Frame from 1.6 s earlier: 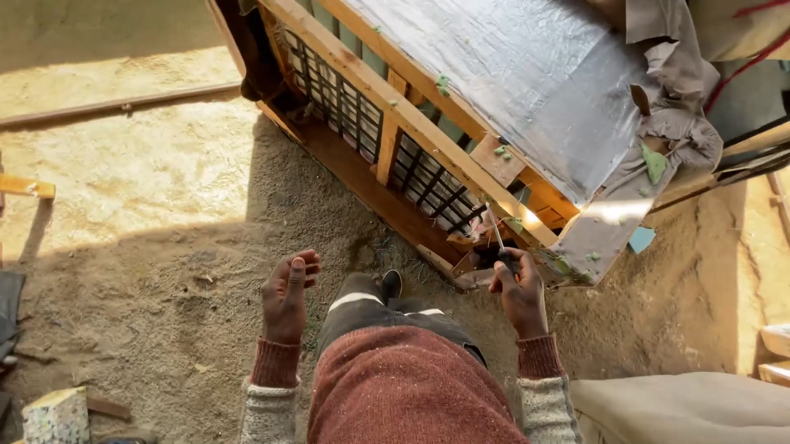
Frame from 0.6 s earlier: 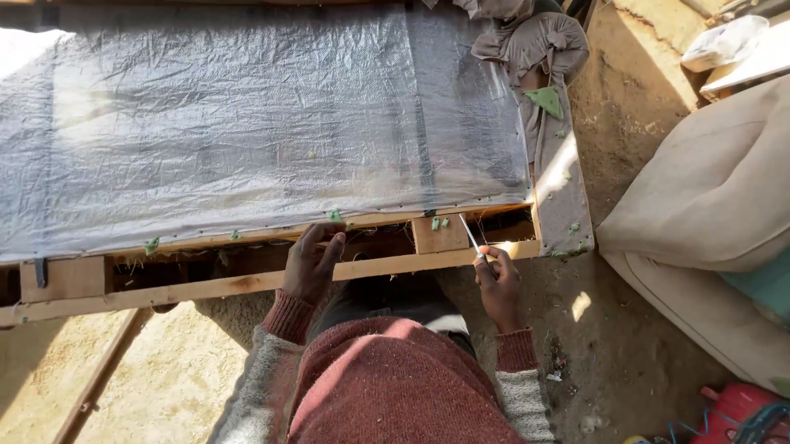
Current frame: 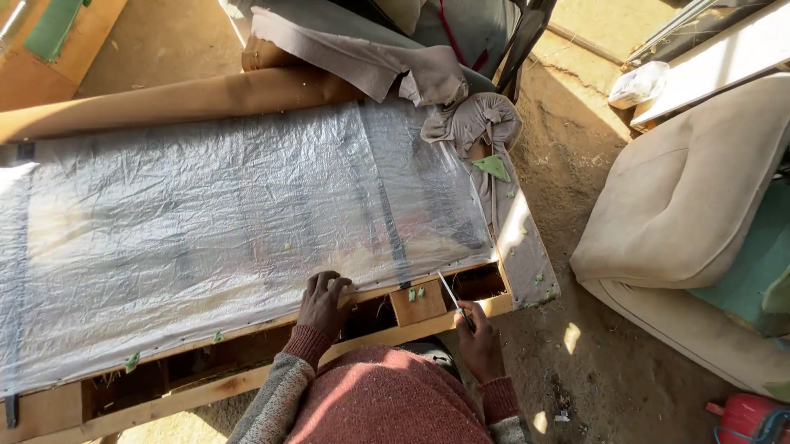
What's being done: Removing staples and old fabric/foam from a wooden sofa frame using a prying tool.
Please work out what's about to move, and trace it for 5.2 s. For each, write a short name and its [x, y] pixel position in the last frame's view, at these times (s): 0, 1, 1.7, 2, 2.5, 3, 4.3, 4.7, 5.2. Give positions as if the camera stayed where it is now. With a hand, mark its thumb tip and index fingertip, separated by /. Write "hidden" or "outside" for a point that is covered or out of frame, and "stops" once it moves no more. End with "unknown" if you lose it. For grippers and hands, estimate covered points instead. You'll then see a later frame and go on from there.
orange and black screwdriver: [457, 305] [444, 306] [438, 312] [428, 311] [414, 309] [422, 301] [423, 293] [444, 280] [444, 275]
translucent woven plastic sheet: [222, 228] [222, 228] [222, 228] [222, 228] [222, 228] [222, 228] [222, 228] [222, 228] [198, 207]
left hand: [353, 301]/[349, 285] [386, 290]/[383, 279] [395, 282]/[387, 277] [387, 270]/[383, 277] [386, 274]/[383, 276] [388, 274]/[384, 276] [391, 273]/[380, 270] stops
right hand: [459, 316]/[456, 307] [452, 319]/[445, 312] [442, 327]/[438, 308] [432, 331]/[430, 316] [416, 315]/[415, 299] [436, 299]/[426, 301] [427, 299]/[428, 290] [454, 276]/[457, 271] [458, 246]/[465, 237]

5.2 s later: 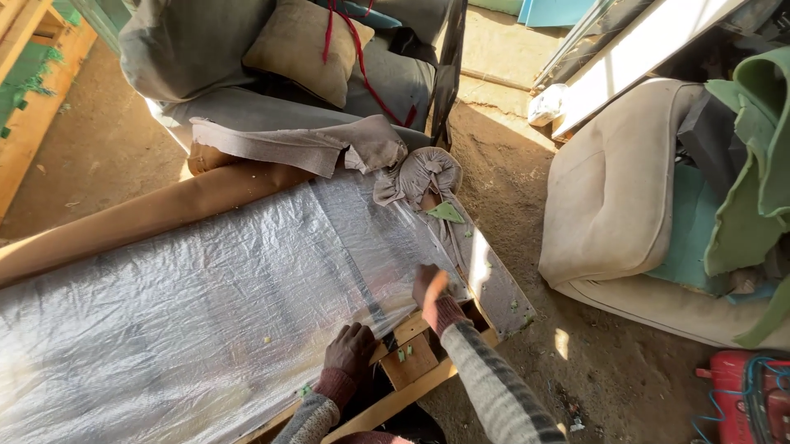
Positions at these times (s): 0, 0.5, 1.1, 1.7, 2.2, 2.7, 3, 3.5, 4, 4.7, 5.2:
orange and black screwdriver: [434, 327] [433, 321] [475, 340] [472, 327] [470, 327] [484, 325] [487, 331] [491, 321] [505, 331] [505, 286] [508, 287]
translucent woven plastic sheet: [173, 323] [189, 310] [199, 306] [199, 306] [199, 306] [193, 317] [202, 308] [199, 328] [199, 328] [199, 328] [187, 349]
left hand: [379, 340]/[370, 341] [375, 340]/[369, 342] [418, 327]/[412, 319] [429, 314]/[426, 315] [419, 307]/[419, 312] [435, 320]/[425, 314] [427, 320]/[426, 325] [428, 323]/[426, 316] [389, 340]/[395, 335] [369, 345]/[374, 353] [370, 348]/[374, 351]
right hand: [440, 292]/[444, 282] [425, 318]/[434, 322] [483, 343]/[479, 342] [484, 326]/[476, 332] [479, 332]/[479, 333] [490, 314]/[487, 326] [497, 323]/[495, 335] [491, 315]/[490, 319] [511, 328]/[508, 334] [501, 292]/[505, 282] [422, 319]/[419, 328]

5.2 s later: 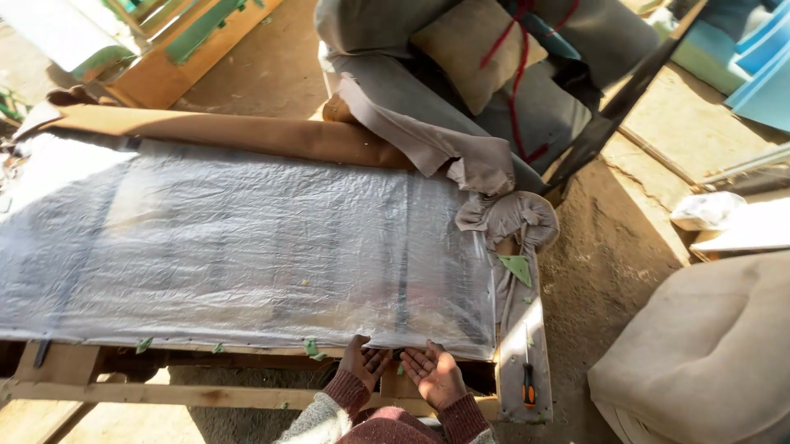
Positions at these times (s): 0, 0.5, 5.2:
translucent woven plastic sheet: [241, 247] [242, 257] [266, 228]
left hand: [369, 335]/[371, 341] [367, 325]/[370, 332] outside
right hand: [427, 341]/[420, 347] [426, 320]/[412, 330] [305, 351]/[311, 358]

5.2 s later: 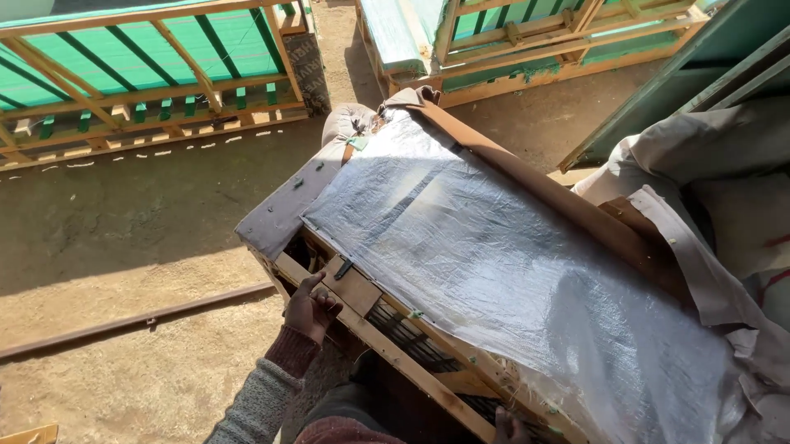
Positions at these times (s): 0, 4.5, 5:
translucent woven plastic sheet: [518, 277] [503, 205] [465, 202]
left hand: [319, 275]/[325, 270] [361, 190]/[366, 188] [297, 204]/[298, 203]

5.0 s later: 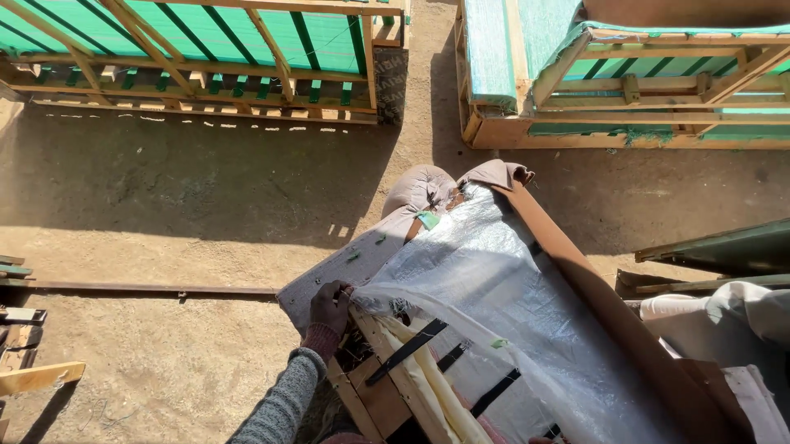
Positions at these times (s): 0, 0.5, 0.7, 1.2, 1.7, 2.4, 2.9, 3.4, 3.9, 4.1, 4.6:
translucent woven plastic sheet: [531, 327] [526, 322] [514, 315] [491, 305] [510, 294] [545, 315] [586, 383] [592, 412] [666, 311] [675, 316] [661, 402]
left hand: [349, 290]/[350, 286] [356, 306]/[363, 293] [347, 301]/[354, 291] [326, 272]/[317, 262] [325, 268]/[312, 270] [321, 264]/[314, 272] [317, 267]/[309, 277] [325, 261]/[318, 271] stops

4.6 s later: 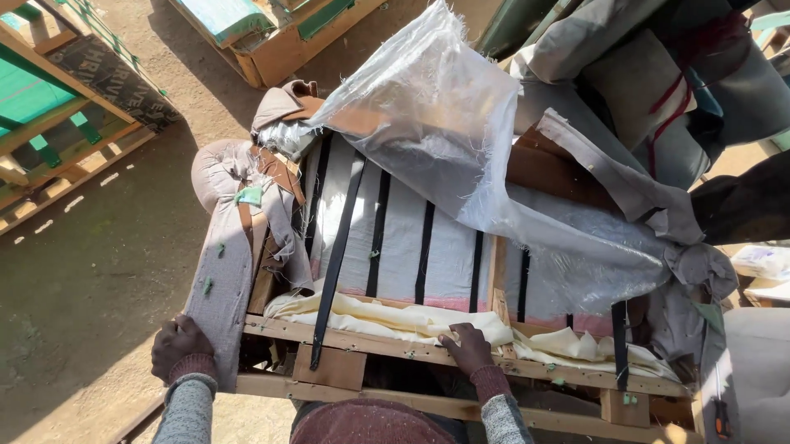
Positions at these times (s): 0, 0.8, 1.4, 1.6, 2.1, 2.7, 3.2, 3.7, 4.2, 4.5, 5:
cream cloth: [444, 327] [431, 317] [401, 367] [397, 381] [413, 383] [427, 390] [414, 390] [417, 397] [409, 404] [410, 403] [412, 391]
left hand: [176, 316]/[186, 333] [417, 326]/[416, 293] [398, 406]/[393, 385] [386, 428]/[384, 407] [435, 334]/[419, 331] [427, 380]/[415, 371] [410, 382]/[412, 378] [416, 353]/[422, 346] [414, 336]/[411, 337] [413, 329]/[410, 332] [416, 322]/[411, 323]
right hand: [441, 336]/[449, 328] [484, 329]/[486, 326] [477, 371]/[479, 330] [477, 405]/[477, 413] [486, 412]/[480, 412] [501, 365]/[495, 355] [447, 367]/[453, 368] [458, 336]/[458, 340] [435, 328]/[439, 331] [433, 329]/[441, 333] [434, 324]/[437, 324]

